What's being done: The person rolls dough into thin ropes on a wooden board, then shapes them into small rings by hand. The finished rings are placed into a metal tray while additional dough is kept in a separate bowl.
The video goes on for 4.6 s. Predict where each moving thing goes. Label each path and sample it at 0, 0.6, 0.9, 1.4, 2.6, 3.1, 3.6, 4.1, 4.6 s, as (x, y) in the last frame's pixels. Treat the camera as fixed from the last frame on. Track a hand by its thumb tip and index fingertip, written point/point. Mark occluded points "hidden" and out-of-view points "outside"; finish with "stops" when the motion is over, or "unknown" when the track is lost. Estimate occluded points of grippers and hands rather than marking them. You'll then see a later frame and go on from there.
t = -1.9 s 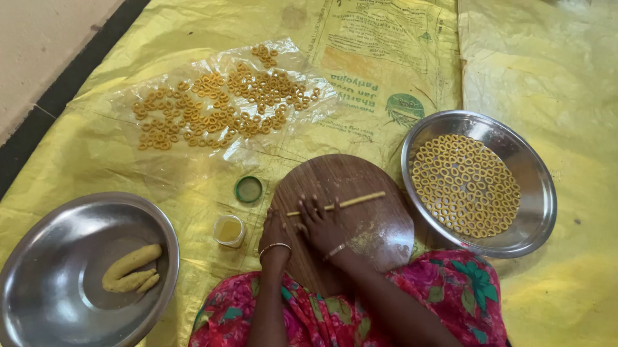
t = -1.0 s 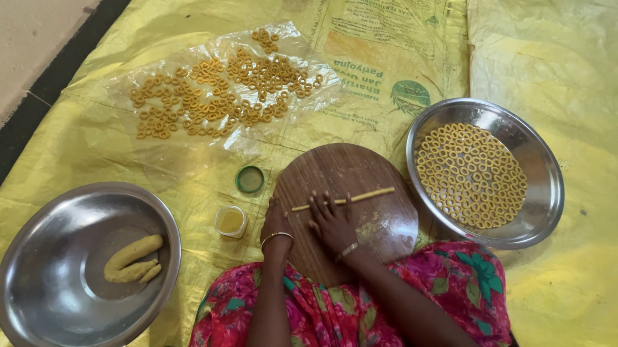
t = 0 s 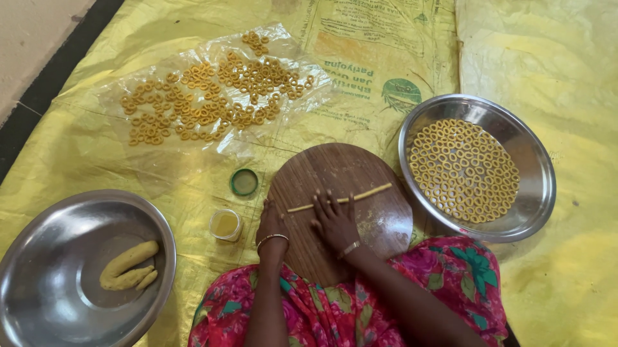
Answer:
right hand: (313, 221)/(316, 197) (313, 209)/(316, 186) (321, 231)/(324, 206) (322, 234)/(325, 207) (324, 211)/(332, 188) (326, 206)/(334, 182) (328, 208)/(336, 182) (331, 208)/(340, 184) (333, 206)/(343, 180)

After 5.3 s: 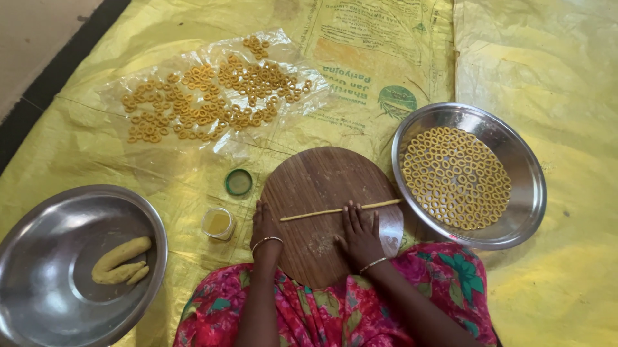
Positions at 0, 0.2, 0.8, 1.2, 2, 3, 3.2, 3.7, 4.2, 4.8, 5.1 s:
thin yellow dough rope: (341, 210) (342, 212) (343, 210) (343, 211) (345, 212) (341, 211) (335, 207) (324, 180) (329, 176) (316, 178) (315, 177)
left hand: (269, 228)/(264, 202) (269, 227)/(266, 204) (282, 229)/(266, 210) (275, 221)/(265, 207) (273, 214)/(270, 204) (295, 205)/(297, 202) (286, 204)/(287, 200) (286, 205)/(284, 199) (295, 205)/(303, 208) (302, 212)/(304, 212) (303, 209)/(305, 207)
right hand: (336, 234)/(347, 205) (348, 223)/(354, 200) (290, 232)/(294, 203) (292, 243)/(293, 215) (292, 217)/(291, 212) (384, 202)/(384, 195) (377, 185)/(375, 179) (320, 199)/(314, 187) (307, 212)/(305, 203) (327, 217)/(323, 212) (326, 210)/(324, 203)

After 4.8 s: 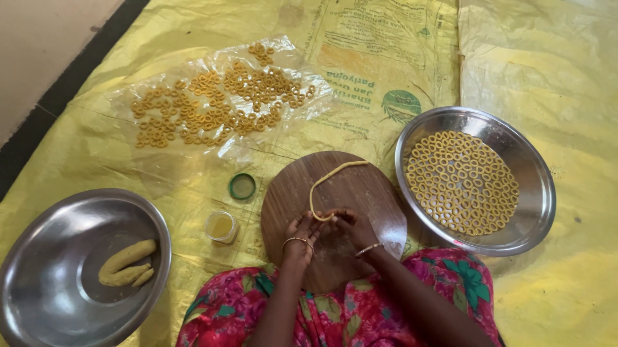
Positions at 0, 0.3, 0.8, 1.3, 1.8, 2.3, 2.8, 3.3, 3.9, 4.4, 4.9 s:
small yellow dough ring: hidden hidden hidden hidden hidden hidden hidden (299, 216) (312, 213) stops
left hand: (308, 213)/(311, 213) (308, 211)/(311, 209) (309, 207)/(310, 206) (310, 205)/(311, 205) (312, 209)/(311, 208) (314, 213)/(308, 211) (314, 213)/(306, 211) (296, 210)/(294, 208) (304, 207)/(305, 208) stops
right hand: (333, 219)/(329, 214) (332, 212)/(330, 204) (326, 208)/(323, 206) (324, 210)/(319, 207) (323, 207)/(319, 204) (322, 212)/(315, 201) (321, 214)/(319, 207) (319, 216)/(316, 211) (317, 210)/(314, 204) stops

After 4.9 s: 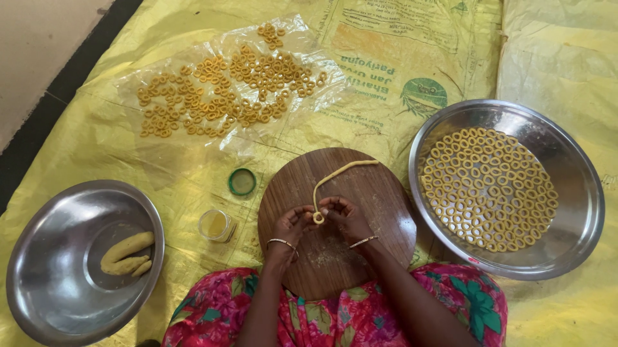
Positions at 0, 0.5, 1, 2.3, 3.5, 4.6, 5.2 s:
thin yellow dough rope: (333, 174) (333, 174) (333, 174) (334, 174) (335, 174) (349, 168) (344, 173)
small yellow dough ring: (318, 218) (316, 220) (294, 220) (284, 210) stops
left hand: (310, 213)/(313, 209) (310, 217)/(310, 209) (292, 218)/(289, 214) (279, 206)/(279, 208) (315, 198)/(317, 199) (312, 206)/(308, 205) (312, 198)/(311, 196)
right hand: (324, 212)/(321, 205) (324, 212)/(321, 205) (321, 224)/(317, 217) (324, 217)/(319, 211) (328, 204)/(327, 201) stops

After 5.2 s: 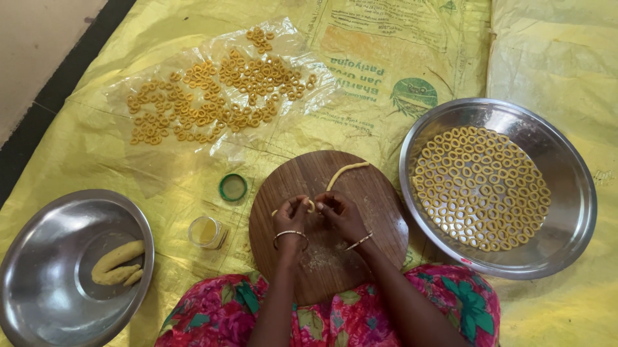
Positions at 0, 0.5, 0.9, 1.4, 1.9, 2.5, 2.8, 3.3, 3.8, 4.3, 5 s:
small yellow dough ring: (274, 214) (274, 214) (274, 214) (274, 214) (274, 214) (274, 214) (274, 214) (274, 214) (277, 215) (267, 201) (273, 204)
small yellow dough ring: (310, 206) (320, 209) (320, 210) (321, 209) (300, 198) (287, 193) (287, 191) (273, 184) (276, 192) stops
left hand: (306, 201)/(306, 199) (316, 206)/(316, 203) (315, 207)/(313, 202) (316, 209)/(315, 199) (292, 198)/(292, 192) (277, 201)/(277, 193) (285, 192)/(280, 192) (269, 183)/(267, 183) (280, 207)/(272, 210) (262, 199)/(260, 197) (325, 210)/(318, 205)
right hand: (319, 206)/(318, 202) (325, 203)/(323, 198) (326, 203)/(324, 198) (328, 200)/(325, 196) (341, 191)/(338, 191) (351, 188)/(349, 188) (350, 188)/(348, 188) (348, 189)/(346, 189) (348, 189)/(346, 189) (349, 189)/(346, 189) (376, 175)/(377, 160)

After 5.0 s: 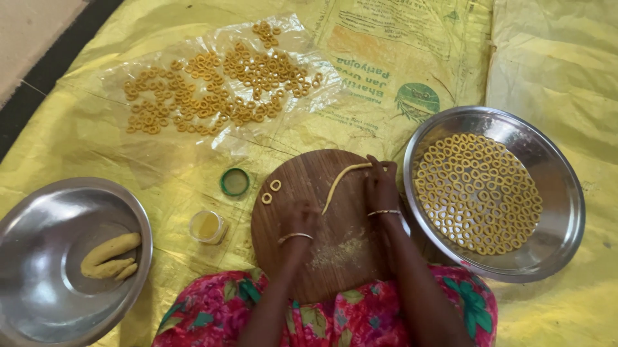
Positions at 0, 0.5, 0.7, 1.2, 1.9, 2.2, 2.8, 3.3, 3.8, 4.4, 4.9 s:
thin yellow dough rope: (339, 177) (341, 177) (344, 194) (333, 224) (331, 214) (337, 233) (339, 232) (331, 214) (321, 216) (344, 221) hidden
left hand: (316, 207)/(309, 202) (326, 210)/(320, 209) (315, 213)/(311, 210) (299, 217)/(297, 211) (288, 218)/(289, 214) (282, 216)/(284, 211) (283, 216)/(285, 211) (293, 213)/(293, 207) (289, 215)/(291, 211) (307, 229)/(306, 220) (308, 232)/(304, 224)
right hand: (367, 174)/(368, 160) (366, 170)/(367, 167) (372, 184)/(373, 178) (378, 210)/(376, 198) (314, 227)/(313, 202) (322, 225)/(315, 213) (365, 220)/(363, 211) (338, 218)/(350, 192) (312, 223)/(317, 196) (358, 227)/(363, 210) (331, 174)/(342, 149)

